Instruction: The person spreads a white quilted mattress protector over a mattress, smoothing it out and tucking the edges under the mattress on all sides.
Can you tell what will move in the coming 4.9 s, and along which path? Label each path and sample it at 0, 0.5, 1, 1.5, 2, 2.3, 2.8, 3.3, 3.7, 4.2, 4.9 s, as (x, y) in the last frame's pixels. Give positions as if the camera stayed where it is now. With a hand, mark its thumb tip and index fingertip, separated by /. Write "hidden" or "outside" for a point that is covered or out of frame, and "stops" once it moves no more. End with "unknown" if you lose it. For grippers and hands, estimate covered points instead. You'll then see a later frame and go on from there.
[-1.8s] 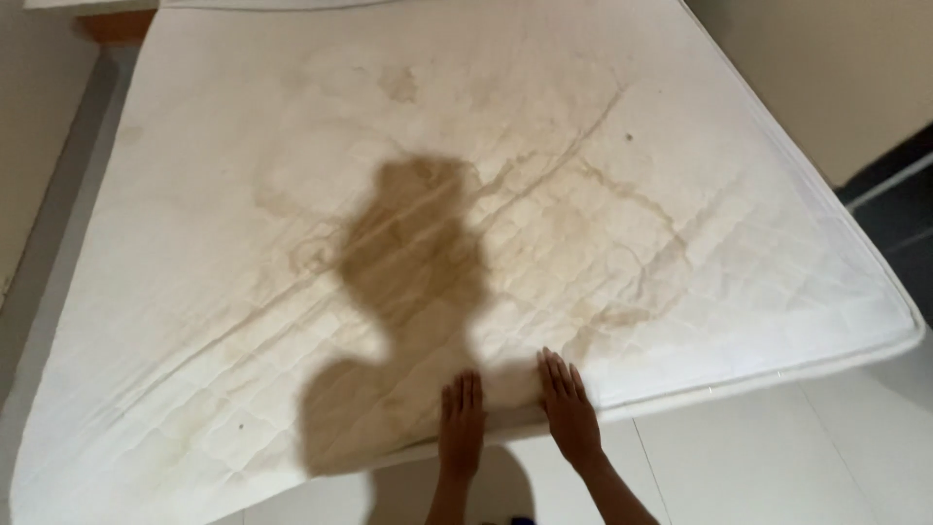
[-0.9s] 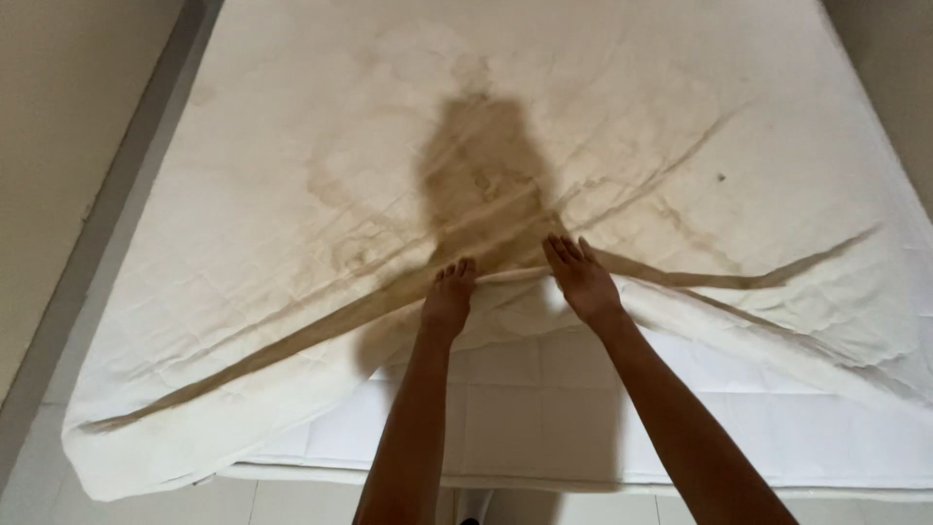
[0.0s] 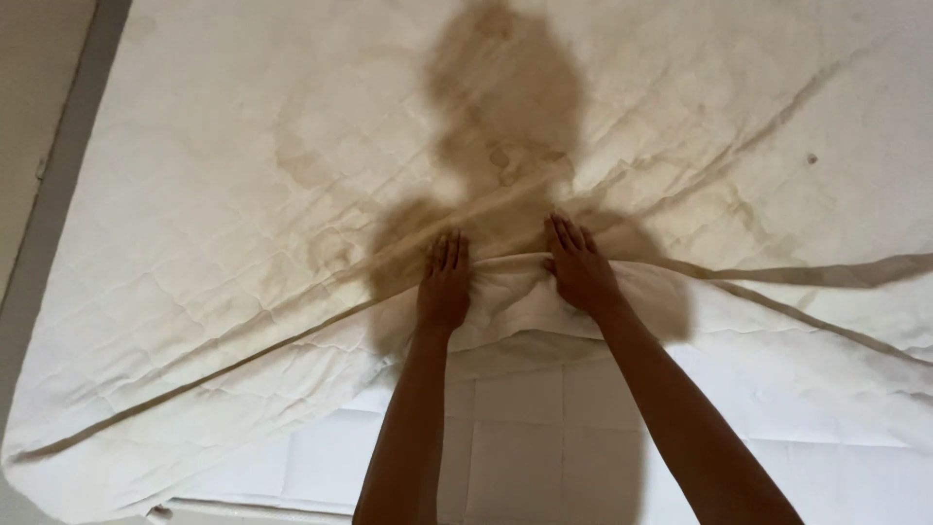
stained white quilted mattress protector: (474, 175) (486, 189) (463, 202) (491, 222) (500, 282) (504, 323) (515, 333) (514, 326) (538, 338) (571, 227) (571, 227)
left hand: (461, 274)/(461, 236) (491, 327)/(487, 277) (468, 296)/(467, 260) (474, 330)/(474, 299) (495, 438)/(497, 403) (506, 481)/(508, 449) (512, 466)/(513, 445) (500, 506)/(507, 452) outside outside outside
right hand: (545, 262)/(548, 218) (521, 328)/(535, 266) (549, 295)/(541, 256) (589, 333)/(582, 291) (626, 445)/(608, 400) outside/(627, 482) outside/(624, 481) (630, 506)/(624, 473) outside outside outside

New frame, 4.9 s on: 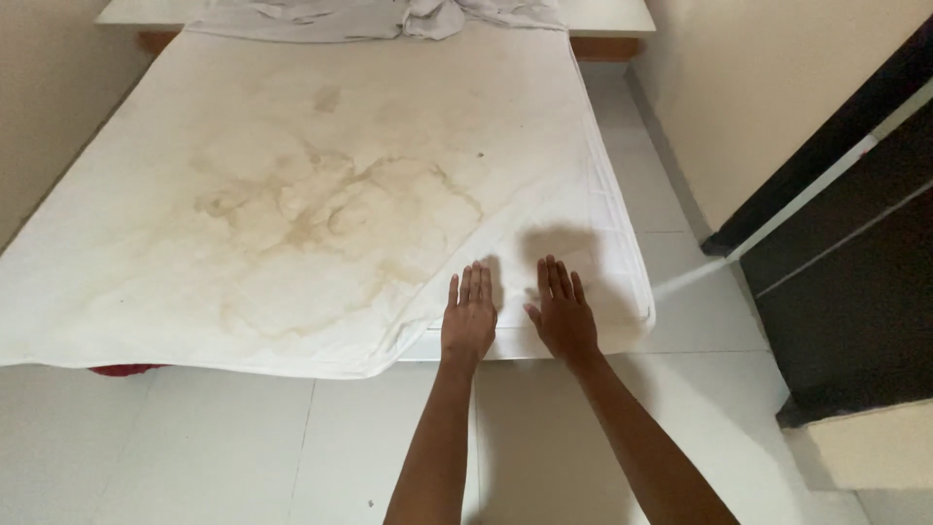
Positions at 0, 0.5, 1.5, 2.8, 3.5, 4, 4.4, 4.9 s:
stained white quilted mattress protector: (335, 190) (335, 190) (393, 212) (383, 231) (396, 228) (397, 236) (380, 238) (369, 250)
left hand: (492, 306)/(483, 267) (520, 298)/(511, 264) (554, 284)/(539, 258) (512, 220)/(500, 202) (535, 233)/(530, 210) (530, 228)/(524, 206) (506, 210)/(496, 193) (491, 199)/(476, 186)
right hand: (525, 305)/(544, 260) (558, 286)/(573, 246) (579, 276)/(576, 245) (539, 196)/(533, 176) (564, 230)/(550, 199) (561, 210)/(547, 192) (534, 188)/(520, 178) (512, 181)/(501, 170)

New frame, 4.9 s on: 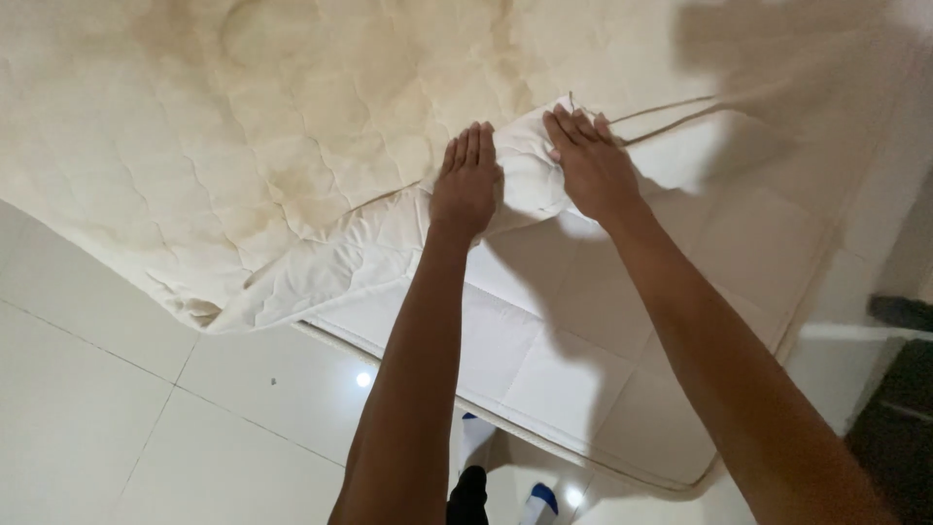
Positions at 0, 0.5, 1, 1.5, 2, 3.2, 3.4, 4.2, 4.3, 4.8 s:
stained white quilted mattress protector: (321, 124) (313, 150) (310, 145) (300, 182) (304, 192) (359, 231) (387, 247) (446, 280) (447, 278) (463, 305)
left hand: (496, 166)/(482, 125) (506, 249)/(474, 158) (502, 243)/(482, 167) (520, 236)/(478, 165) (483, 264)/(494, 217) (522, 364)/(528, 324) (523, 363)/(528, 321) (534, 402)/(534, 364) (551, 411)/(552, 372) (592, 454)/(590, 412)
right hand: (555, 152)/(549, 115) (518, 253)/(527, 148) (534, 247)/(518, 147) (540, 215)/(510, 147) (558, 222)/(517, 188) (576, 338)/(546, 310) (573, 346)/(547, 312) (591, 389)/(593, 349) (585, 384)/(589, 352) (582, 394)/(593, 341)

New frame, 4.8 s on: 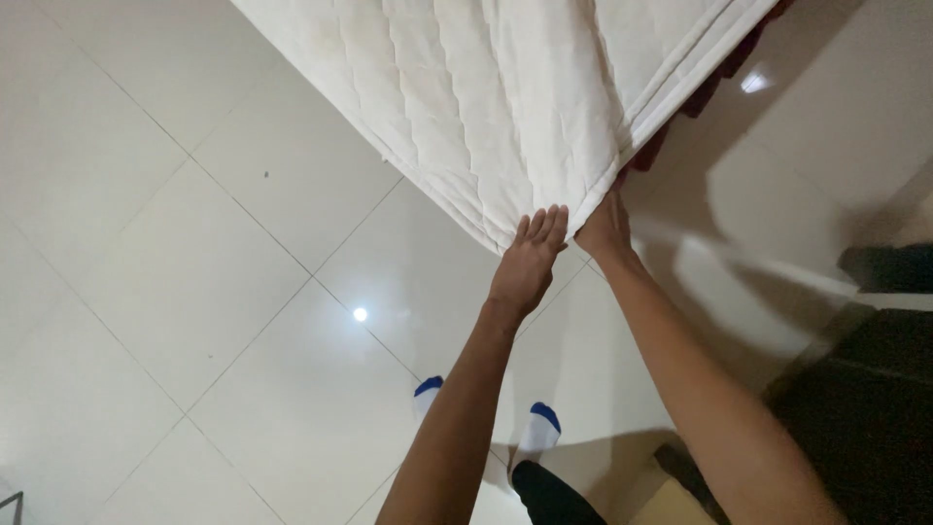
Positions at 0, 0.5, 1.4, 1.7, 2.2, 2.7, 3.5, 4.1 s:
stained white quilted mattress protector: (488, 88) (480, 97) (449, 73) (449, 59) outside outside outside outside
left hand: (551, 246)/(561, 206) (540, 218)/(544, 178) (519, 75)/(527, 9) (596, 161)/(631, 148) outside outside (576, 17)/outside (527, 97)/(534, 90)
right hand: (559, 209)/(582, 165) (575, 182)/(622, 144) (588, 130)/(633, 91) (586, 104)/(613, 77) (565, 61)/outside (589, 31)/outside (596, 43)/outside (545, 110)/(545, 77)

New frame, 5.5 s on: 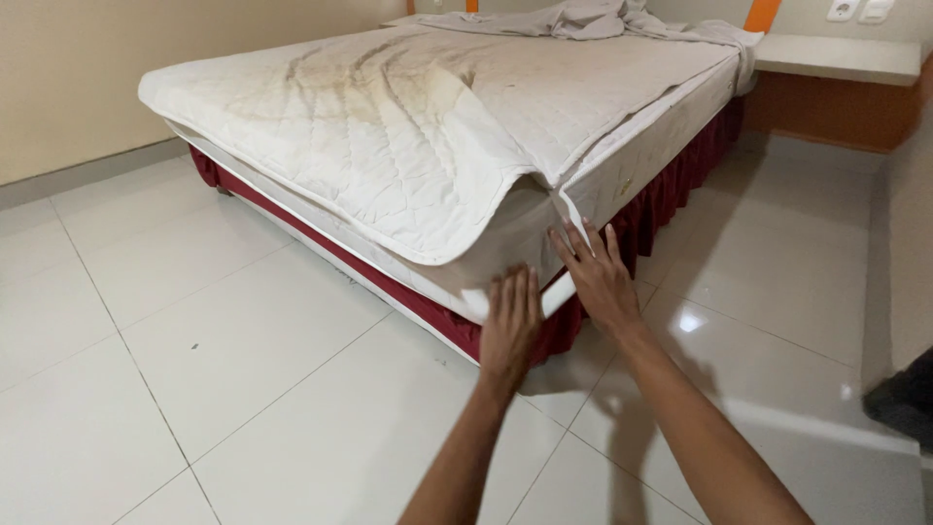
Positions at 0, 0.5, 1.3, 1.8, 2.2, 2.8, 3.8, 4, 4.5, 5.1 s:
stained white quilted mattress protector: (423, 109) (424, 136) (423, 189) (430, 194) (433, 184) (457, 144) (441, 140) (448, 137) stops
left hand: (532, 307)/(532, 268) (526, 362)/(526, 318) (507, 342)/(496, 321) (479, 330)/(458, 310) (476, 293)/(429, 280) (492, 249)/(510, 213) (496, 231)/(502, 184) (497, 251)/(504, 202) (507, 259)/(514, 227) (534, 283)/(530, 250)
right hand: (580, 263)/(556, 226) (561, 293)/(550, 267) (543, 315)/(541, 288) (542, 299)/(552, 264) (546, 265)/(567, 235) (578, 214)/(555, 183) (549, 201)/(526, 156) (542, 204)/(520, 172) (555, 225)/(531, 197) (575, 245)/(548, 215)

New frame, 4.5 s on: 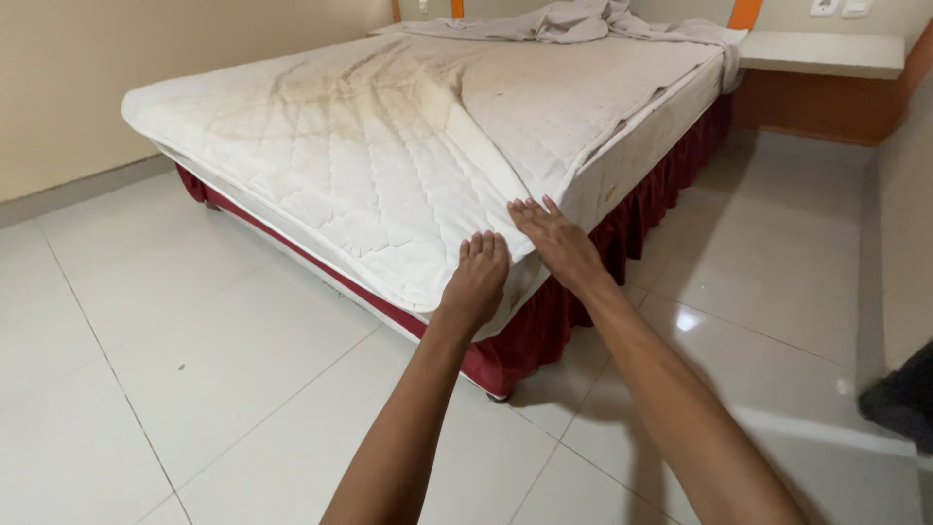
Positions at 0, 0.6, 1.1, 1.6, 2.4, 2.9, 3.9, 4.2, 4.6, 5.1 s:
stained white quilted mattress protector: (415, 131) (422, 128) (425, 130) (416, 135) (410, 99) (403, 126) stops
left hand: (489, 271)/(494, 234) (520, 295)/(513, 260) (519, 304)/(511, 268) (413, 264)/(433, 205) (403, 240)/(401, 198) (404, 213)/(402, 178) (568, 21)/outside outside outside outside
right hand: (540, 230)/(511, 201) (562, 253)/(531, 220) (557, 278)/(536, 238) (563, 233)/(574, 204) (490, 174)/(509, 155) (494, 134)/(520, 106) outside outside outside outside

